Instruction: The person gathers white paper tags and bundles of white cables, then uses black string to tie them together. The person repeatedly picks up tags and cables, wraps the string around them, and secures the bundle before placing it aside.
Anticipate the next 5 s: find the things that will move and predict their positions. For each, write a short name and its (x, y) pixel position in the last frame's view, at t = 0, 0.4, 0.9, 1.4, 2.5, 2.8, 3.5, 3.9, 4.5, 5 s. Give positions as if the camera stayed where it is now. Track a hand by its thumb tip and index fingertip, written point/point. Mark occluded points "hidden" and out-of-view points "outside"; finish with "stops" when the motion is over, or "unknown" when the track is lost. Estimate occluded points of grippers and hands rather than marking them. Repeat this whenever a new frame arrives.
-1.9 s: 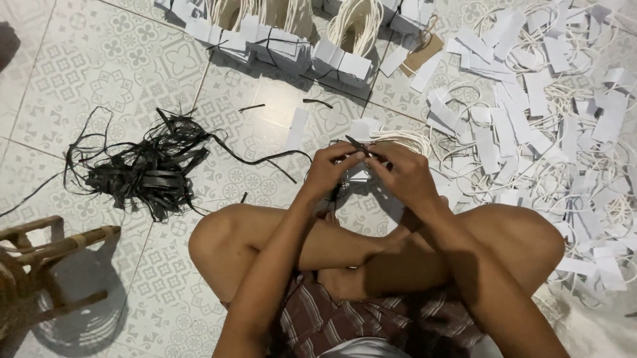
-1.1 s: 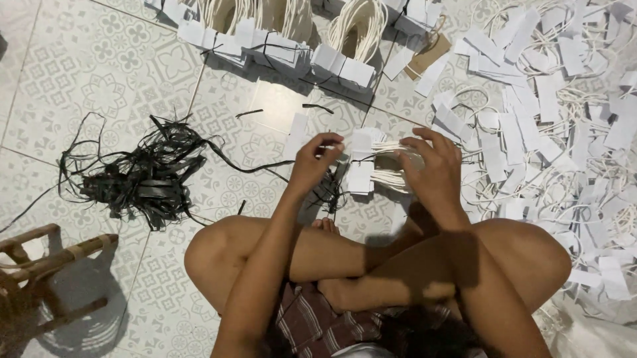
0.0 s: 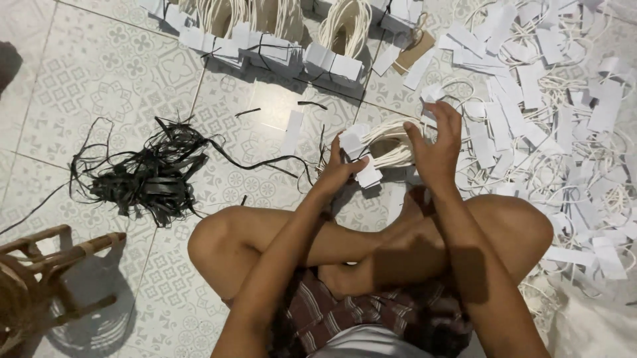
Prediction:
tied bundle of white tags and cords: (380, 151) (387, 155) (384, 168) (368, 149) (138, 95) (147, 102) (141, 83) stops
frayed piece of black string: (317, 171) (317, 171) (317, 171) (317, 171) (317, 171) (317, 171) (317, 171) (303, 184) (295, 179) (222, 156)
left hand: (375, 154)/(348, 131) (376, 159)/(340, 155) (362, 163)/(336, 159) (350, 156)/(335, 140) (107, 104)/(104, 105) (130, 105)/(108, 114) (170, 125)/(139, 120) (280, 176)/(281, 170) (242, 173)/(240, 168) (141, 168)/(142, 168)
right hand: (405, 123)/(424, 107) (376, 159)/(412, 132) (380, 182)/(400, 163) (354, 176)/(385, 146) (196, 122)/(198, 113) (276, 149)/(279, 142) (297, 186)/(299, 167) (302, 193)/(306, 175) (314, 177)/(313, 169) (344, 117)/(351, 118)

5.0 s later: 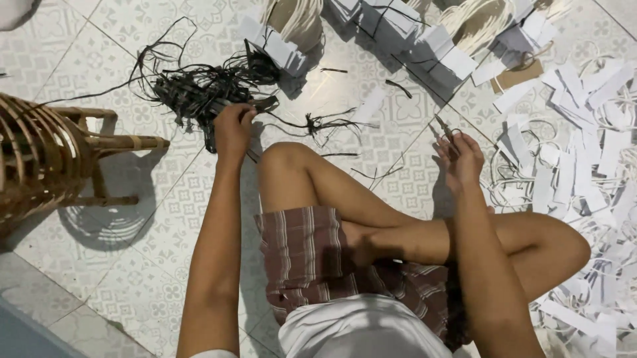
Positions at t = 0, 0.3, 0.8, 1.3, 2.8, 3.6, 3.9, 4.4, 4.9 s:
frayed piece of black string: (318, 124) (306, 120) (328, 111) stops
white paper tag with cord loop: hidden hidden hidden hidden hidden (523, 235) (531, 243) (498, 240) (499, 243)
left hand: (254, 111)/(254, 111) (245, 130)/(243, 127) (266, 133)/(267, 131) (441, 162)/(441, 153) (454, 227)/(470, 200) (466, 222)/(471, 214) (504, 245)/(499, 234) (497, 231)/(509, 201) (478, 235)/(511, 230)
right hand: (456, 131)/(458, 134) (389, 113)/(394, 114) (351, 124)/(357, 115) (455, 149)/(452, 143) (539, 273)/(539, 263) (520, 254)/(518, 243) (530, 262)/(531, 253) (502, 266)/(504, 257) (506, 268)/(504, 261)

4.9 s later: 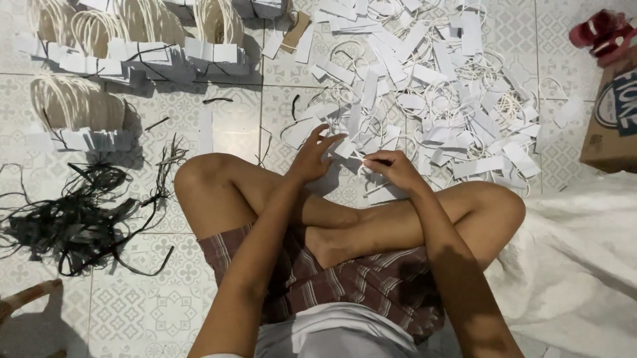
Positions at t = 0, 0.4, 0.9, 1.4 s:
white paper tag with cord loop: (304, 129) (316, 124) (263, 134) (282, 118)
white paper tag with cord loop: (348, 151) (375, 138) (424, 148) (411, 107)
left hand: (332, 158)/(344, 135) (321, 129)/(324, 128) (250, 120)/(260, 115) (300, 129)/(285, 120)
right hand: (368, 164)/(365, 161) (388, 137)/(386, 133) (474, 128)/(470, 118) (466, 105)/(462, 93)

